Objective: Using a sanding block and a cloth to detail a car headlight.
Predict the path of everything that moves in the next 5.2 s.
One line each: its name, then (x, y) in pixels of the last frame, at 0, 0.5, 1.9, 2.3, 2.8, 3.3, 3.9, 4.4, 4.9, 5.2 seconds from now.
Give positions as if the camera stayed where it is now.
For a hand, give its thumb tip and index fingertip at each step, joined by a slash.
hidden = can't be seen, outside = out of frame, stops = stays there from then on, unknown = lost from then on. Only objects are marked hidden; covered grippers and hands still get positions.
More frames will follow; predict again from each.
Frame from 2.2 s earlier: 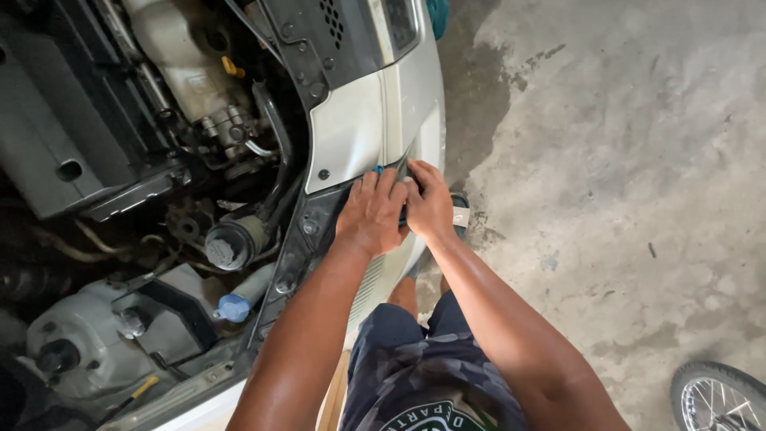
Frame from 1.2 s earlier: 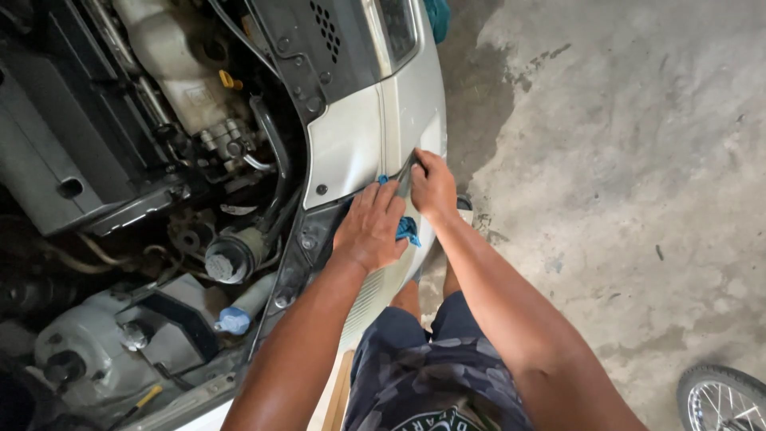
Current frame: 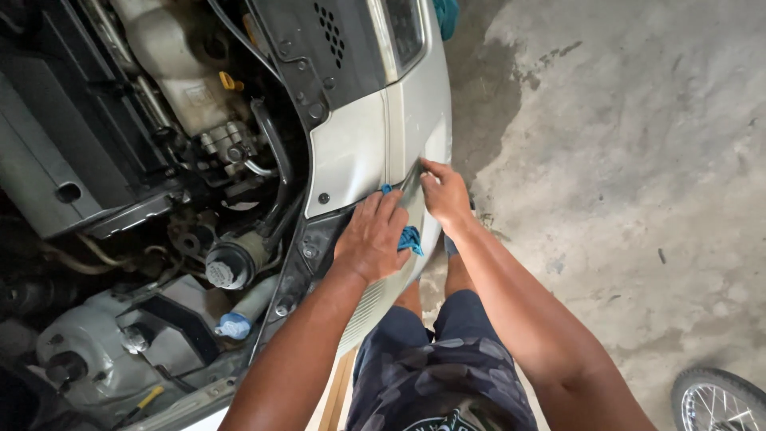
small sanding block: (424, 169) (422, 169) (424, 150) (423, 157) (422, 158) (423, 155) (419, 174) (419, 170) (422, 167) (423, 157)
right hand: (426, 175)/(424, 159) (424, 179)/(423, 164) (426, 153)/(419, 147) (424, 163)/(422, 151) (423, 166)/(422, 153) (423, 163)/(423, 150) (421, 183)/(420, 165) (420, 176)/(420, 161) (424, 177)/(423, 162) (425, 162)/(424, 147)

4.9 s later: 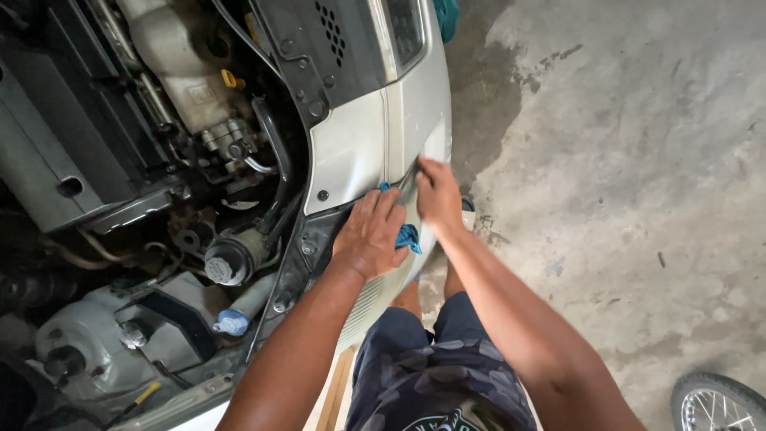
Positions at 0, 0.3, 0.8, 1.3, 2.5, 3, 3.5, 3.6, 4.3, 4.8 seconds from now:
blue cloth: (407, 237) (408, 235) (407, 236) (408, 235) (404, 236) (388, 262) (387, 263) (381, 261) (388, 264) (389, 262)
small sanding block: (420, 164) (422, 155) (424, 157) (419, 165) (415, 172) (409, 183) (407, 185) (392, 211) (408, 186) (414, 176)
left hand: (404, 250)/(399, 212) (404, 250)/(401, 213) (403, 251)/(399, 214) (404, 251)/(399, 213) (403, 246)/(399, 210) (387, 275)/(381, 242) stops
right hand: (422, 175)/(422, 159) (423, 160)/(423, 145) (426, 160)/(424, 146) (422, 174)/(421, 160) (417, 189)/(416, 170) (407, 205)/(408, 183) (405, 202)/(407, 183) (396, 228)/(396, 202) (408, 203)/(407, 181) (416, 187)/(414, 169)

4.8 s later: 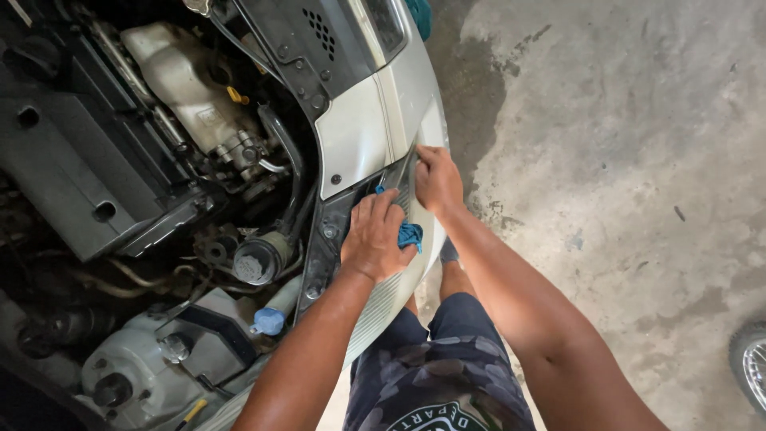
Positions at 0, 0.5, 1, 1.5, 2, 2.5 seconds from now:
small sanding block: (418, 152) (416, 154) (412, 157) (408, 178) (414, 184) (419, 188)
right hand: (421, 161)/(416, 146) (420, 168)/(414, 151) (416, 177)/(410, 154) (411, 199)/(407, 176) (416, 206)/(411, 183) (424, 202)/(416, 188)

